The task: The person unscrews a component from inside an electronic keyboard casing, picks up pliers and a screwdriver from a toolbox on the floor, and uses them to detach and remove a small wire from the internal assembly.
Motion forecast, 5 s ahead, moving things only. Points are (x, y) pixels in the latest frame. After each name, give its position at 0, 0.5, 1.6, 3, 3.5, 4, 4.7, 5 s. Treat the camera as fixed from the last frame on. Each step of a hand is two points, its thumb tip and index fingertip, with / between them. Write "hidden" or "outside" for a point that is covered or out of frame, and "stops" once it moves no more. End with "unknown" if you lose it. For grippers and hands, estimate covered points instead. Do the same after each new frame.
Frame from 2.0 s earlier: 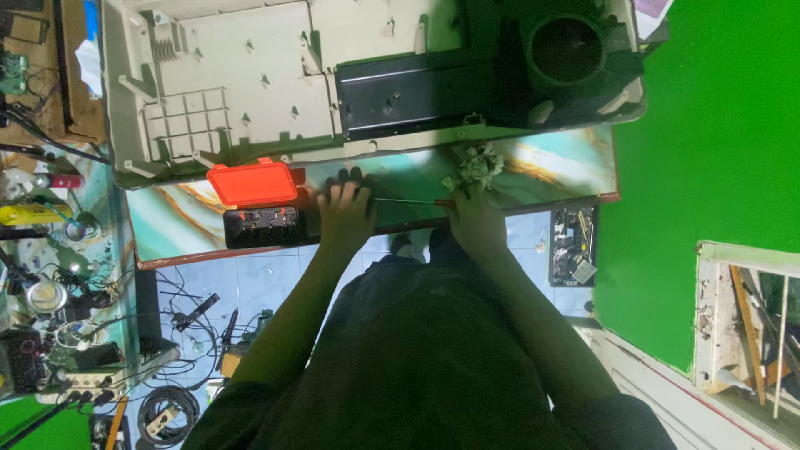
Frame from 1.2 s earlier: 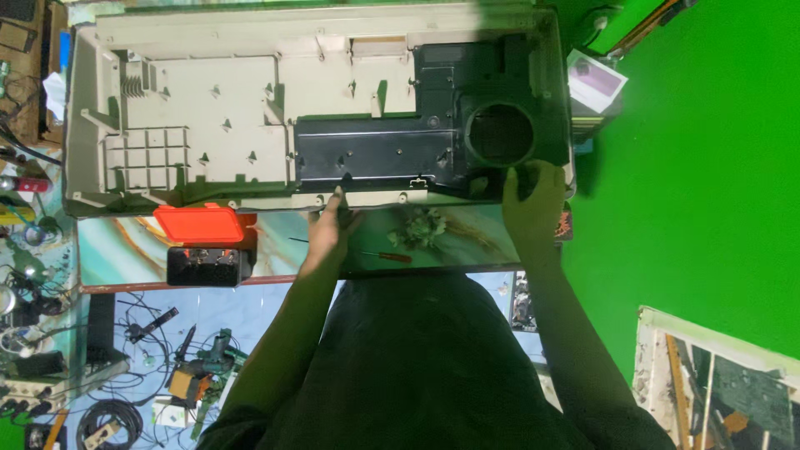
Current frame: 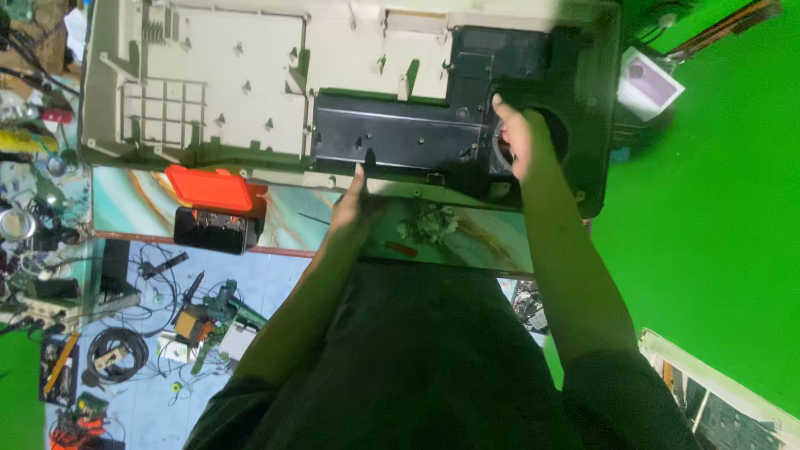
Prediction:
beige keyboard casing with black speaker housing: (348, 95) (359, 87) (356, 97) (354, 105) (354, 105) (356, 103) stops
left hand: (355, 172)/(371, 184) (359, 181)/(363, 180) (364, 182)/(376, 174) (360, 188)/(364, 219) (382, 200)/(379, 198) (386, 180)/(385, 176) (398, 180)/(397, 176) (398, 179)/(398, 175)
right hand: (496, 99)/(501, 118) (494, 111)/(500, 110) (491, 151)/(509, 143) (495, 140)/(506, 131) (496, 141)/(508, 129) (495, 139)/(507, 131) (494, 134)/(501, 128) (494, 134)/(499, 132)

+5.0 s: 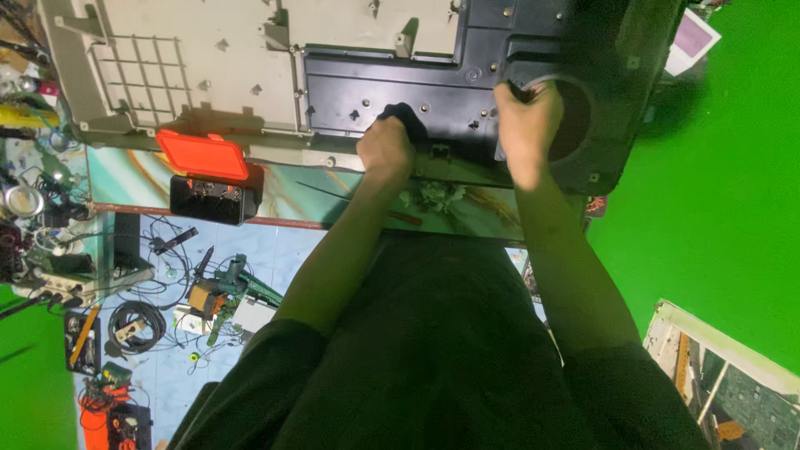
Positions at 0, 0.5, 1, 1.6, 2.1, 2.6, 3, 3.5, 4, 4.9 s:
beige keyboard casing with black speaker housing: (356, 56) (360, 64) (359, 64) (357, 65) (358, 63) (351, 58) (352, 60) (355, 58) (357, 55) (325, 65)
left hand: (400, 140)/(399, 137) (396, 147)/(393, 137) (410, 151)/(397, 140) (410, 153)/(407, 154) (416, 153)/(408, 162) (412, 156)/(421, 156) (417, 157)/(422, 152) (415, 156)/(422, 150) (415, 141)/(420, 139) (224, 243)/(188, 193)
right hand: (504, 85)/(510, 82) (503, 83)/(516, 84) (500, 79)/(519, 88) (502, 80)/(517, 90) (500, 97)/(529, 103) (443, 159)/(449, 146) (445, 162)/(445, 151) (459, 153)/(458, 146) (463, 155)/(465, 140) (364, 196)/(351, 143)

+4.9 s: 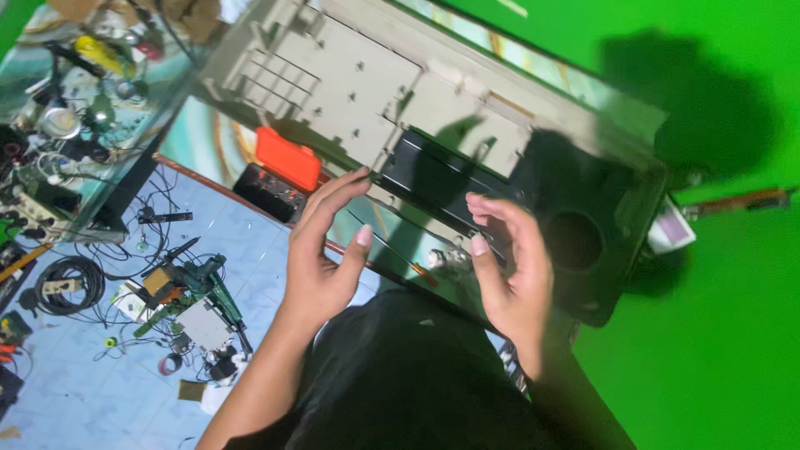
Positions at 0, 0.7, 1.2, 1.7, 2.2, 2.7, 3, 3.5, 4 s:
left hand: (367, 230)/(363, 186) outside outside outside outside outside outside outside outside
right hand: (474, 239)/(486, 201) (122, 366)/(71, 316) outside outside outside outside outside outside outside

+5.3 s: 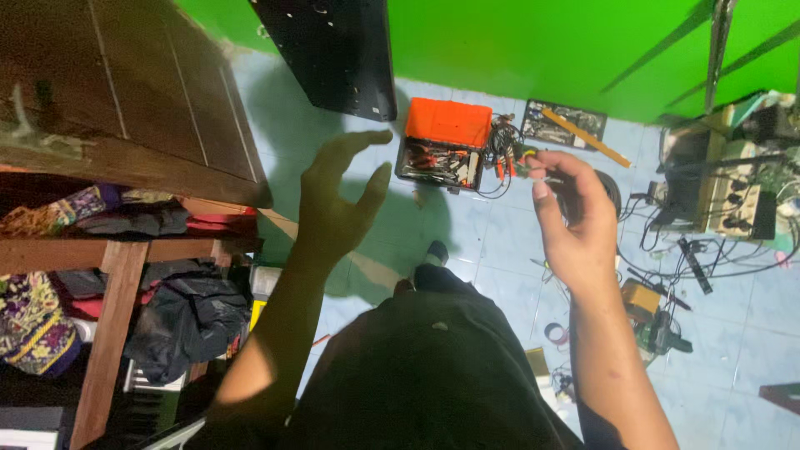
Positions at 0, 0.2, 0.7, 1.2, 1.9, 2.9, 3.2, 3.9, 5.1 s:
orange-handled needle-nose pliers: (425, 160) (425, 160) (425, 160) (425, 160) (425, 160) (430, 158) (426, 164) (443, 150) (512, 115)
left hand: (387, 167)/(384, 134) (383, 114)/(383, 82) (378, 20)/outside (416, 36)/outside (424, 113)/(424, 94) (419, 158)/(427, 150) (421, 163)/(425, 153) (432, 152)/(436, 145) (493, 133)/(499, 123)
right hand: (538, 183)/(546, 156) (542, 139)/(550, 112) (518, 76)/(532, 50) (496, 73)/(506, 55) (482, 132)/(487, 127) (429, 167)/(438, 165) (425, 171)/(431, 170) (439, 163)/(440, 158) (505, 132)/(498, 127)

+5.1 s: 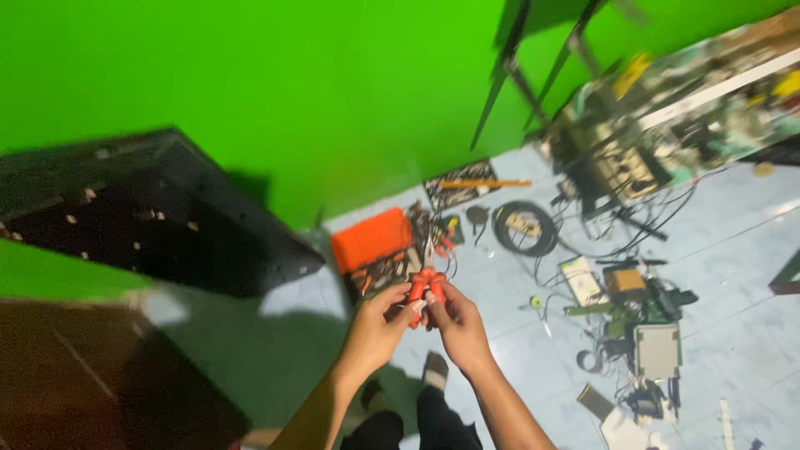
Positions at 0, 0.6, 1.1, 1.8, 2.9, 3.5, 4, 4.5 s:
orange-handled needle-nose pliers: (425, 280) (583, 360) (718, 436) outside outside outside outside outside
left hand: (420, 305)/(418, 288) (567, 396)/(568, 376) (680, 444)/(688, 429) outside outside outside outside outside
right hand: (429, 296)/(420, 290) (580, 380)/(562, 346) outside/(678, 412) outside outside outside outside outside

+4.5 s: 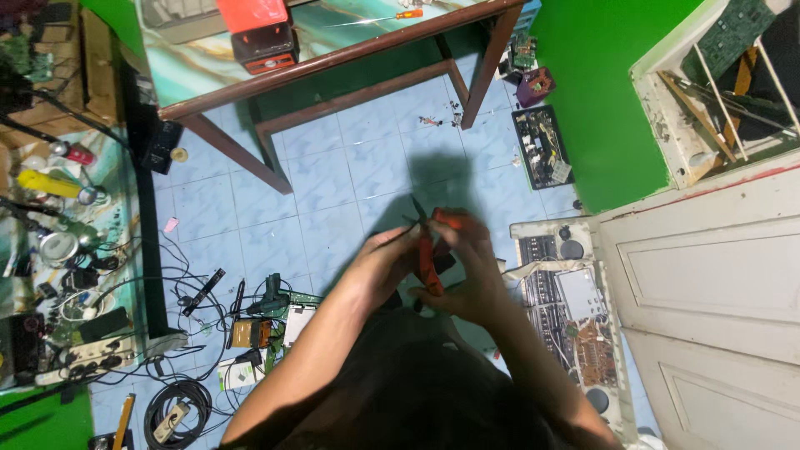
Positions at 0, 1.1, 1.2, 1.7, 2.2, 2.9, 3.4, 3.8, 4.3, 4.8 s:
orange-handled needle-nose pliers: (430, 230) outside outside outside outside outside outside outside outside outside
left hand: (412, 230)/(432, 231) outside/(393, 5) outside outside outside outside outside outside outside outside
right hand: (417, 290)/(434, 225) outside outside outside outside outside outside outside outside outside

